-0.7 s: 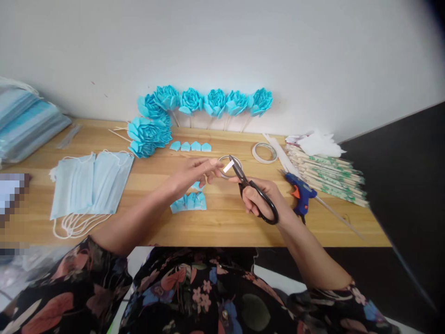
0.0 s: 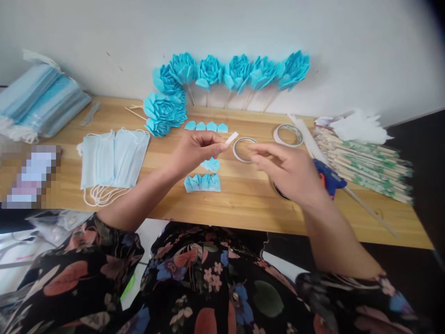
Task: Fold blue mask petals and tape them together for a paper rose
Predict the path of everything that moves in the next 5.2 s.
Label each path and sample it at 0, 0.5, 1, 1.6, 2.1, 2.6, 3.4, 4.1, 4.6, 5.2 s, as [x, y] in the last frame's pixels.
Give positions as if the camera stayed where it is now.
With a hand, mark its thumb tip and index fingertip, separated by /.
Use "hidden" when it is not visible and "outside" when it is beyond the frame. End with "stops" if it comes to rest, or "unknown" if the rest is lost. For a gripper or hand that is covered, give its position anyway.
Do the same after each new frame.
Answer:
white tape piece: [232, 138] [230, 132] [219, 155] [213, 157] [212, 161] [212, 161] hidden hidden hidden [206, 160]
left hand: [232, 147]/[222, 154] [212, 139]/[215, 145] [201, 171]/[208, 169] [201, 170]/[208, 170] [202, 170]/[207, 169] [203, 169]/[207, 170] [200, 165]/[206, 163] unknown
right hand: [252, 157]/[247, 154] [234, 122]/[233, 132] [217, 150]/[222, 157] [209, 149]/[215, 159] [211, 158]/[214, 162] [211, 158]/[213, 163] [209, 159]/[210, 163] [207, 159]/[207, 160] [207, 161]/[197, 142] [214, 164]/[219, 167]

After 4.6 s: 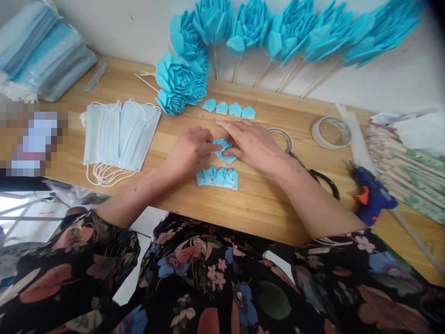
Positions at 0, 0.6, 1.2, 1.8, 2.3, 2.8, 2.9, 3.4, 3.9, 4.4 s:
short blue petal strip: [225, 151] [222, 151] [225, 151] [229, 148] [232, 149] [238, 138] [238, 138] [240, 136] [241, 135] [238, 130]
white tape piece: hidden [222, 150] [226, 151] [229, 147] [234, 152] [239, 143] [238, 143] [238, 139] [238, 136] [238, 132]
left hand: [211, 147]/[220, 150] [209, 141]/[219, 142] [209, 133]/[208, 141] [223, 133]/[219, 137] [235, 127]/[230, 120] [238, 138]/[225, 142] [236, 137]/[223, 142] [228, 134]/[232, 132] [230, 137]/[230, 141] [233, 127]/[221, 129]
right hand: [223, 150]/[215, 126] [231, 155]/[237, 159] [248, 140]/[243, 139] [236, 142]/[236, 142] [232, 146]/[232, 119] [244, 135]/[245, 112] [247, 131]/[247, 110] [253, 137]/[248, 147] [254, 136]/[248, 146] [255, 125]/[263, 97]

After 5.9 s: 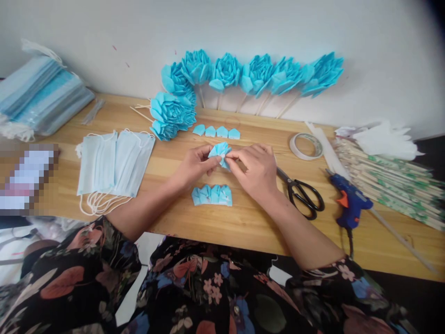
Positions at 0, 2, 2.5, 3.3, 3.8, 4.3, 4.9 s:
short blue petal strip: [220, 154] [220, 147] [228, 157] [239, 161] [225, 171] stops
left hand: [226, 158]/[217, 163] [218, 152]/[212, 156] [224, 161]/[217, 165] [200, 171]/[202, 164] [203, 193]/[206, 191] [212, 193]/[216, 198] [221, 180]/[218, 187]

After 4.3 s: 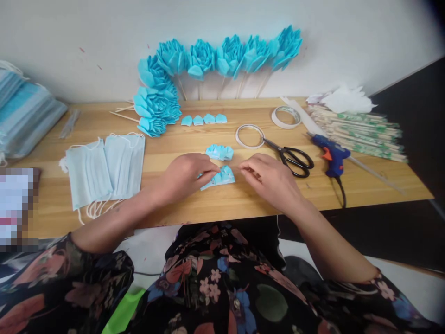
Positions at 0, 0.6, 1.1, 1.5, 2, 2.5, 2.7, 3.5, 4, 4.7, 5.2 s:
black-handled scissors: [286, 155] [286, 155] [283, 154] [324, 144] [277, 175] [260, 165] [257, 164] [284, 170] [276, 165] [291, 158] [291, 158]
thin white tape roll: [250, 135] [250, 135] [256, 135] [253, 111] [245, 126] [251, 128] [251, 127] [257, 136] [260, 139] stops
small white tape piece: hidden hidden hidden hidden hidden hidden hidden [284, 124] [256, 144] [234, 144] [227, 127]
left hand: [216, 172]/[220, 177] [223, 154]/[221, 164] [252, 143]/[254, 147] [248, 118]/[243, 118] [245, 107]/[223, 127] [246, 111]/[227, 133] [247, 116]/[225, 134] [276, 138]/[271, 137] [258, 147]/[246, 154] [236, 146]/[230, 153] [203, 136]/[199, 145]
right hand: [243, 169]/[239, 171] [291, 149]/[283, 146] [289, 157]/[282, 148] [316, 150]/[311, 125] [333, 173]/[250, 163] [277, 149]/[233, 153] [276, 150]/[233, 151] [294, 170]/[271, 158] [275, 171]/[273, 156] [239, 143]/[237, 148] [236, 129]/[230, 133]

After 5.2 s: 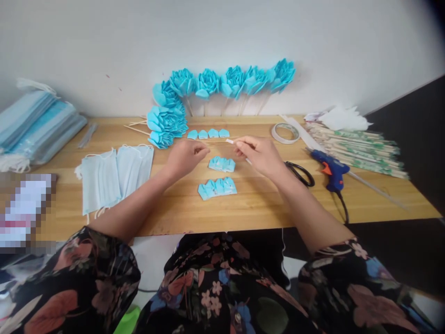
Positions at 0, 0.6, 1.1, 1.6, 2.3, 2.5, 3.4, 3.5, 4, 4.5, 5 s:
short blue petal strip: [222, 164] [220, 165] [220, 167] [221, 157] [218, 158] [222, 147] [223, 155] [222, 155] [217, 155] [217, 161] [208, 142]
small white tape piece: [229, 141] [208, 144] [213, 134] [218, 122] [219, 118] [232, 107] [229, 110] [228, 111] [223, 115] [215, 123] [214, 144]
left hand: [207, 149]/[204, 157] [206, 155]/[206, 161] [205, 150]/[205, 158] [211, 149]/[211, 155] [209, 150]/[204, 154] [205, 144]/[204, 147] [212, 148]/[211, 152] [213, 148]/[211, 153] [213, 152]/[206, 160] [212, 149]/[208, 157] [206, 142]/[204, 149]
right hand: [237, 144]/[232, 147] [219, 157]/[209, 146] [220, 158]/[207, 146] [223, 147]/[218, 127] [220, 147]/[218, 123] [229, 137]/[231, 112] [224, 140]/[228, 115] [223, 141]/[226, 117] [221, 142]/[221, 122] [217, 153]/[213, 128] [217, 147]/[218, 148]

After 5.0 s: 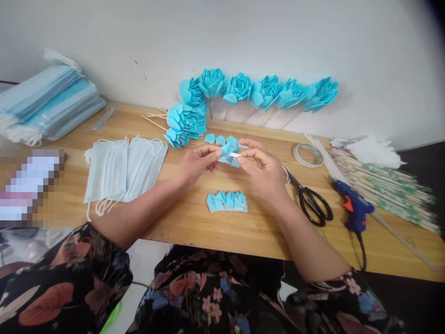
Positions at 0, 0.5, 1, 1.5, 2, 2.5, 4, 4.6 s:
short blue petal strip: [229, 152] [230, 155] [232, 156] [229, 156] [235, 166] [239, 164] [236, 159] [225, 148]
small white tape piece: [234, 155] [230, 158] [230, 160] [224, 156] hidden hidden [232, 151] [220, 143]
left hand: [226, 151]/[221, 158] [228, 148]/[224, 161] [232, 158]/[226, 161] [224, 155]/[220, 160] [232, 164]/[225, 166] [232, 159]/[231, 162] [232, 156]/[222, 169] [222, 152]/[214, 162]
right hand: [237, 159]/[237, 161] [233, 160]/[232, 164] [233, 160]/[230, 164] [265, 147]/[253, 141] [233, 167]/[231, 140] [237, 166]/[231, 146] [241, 157]/[240, 139] [235, 162]/[233, 141]

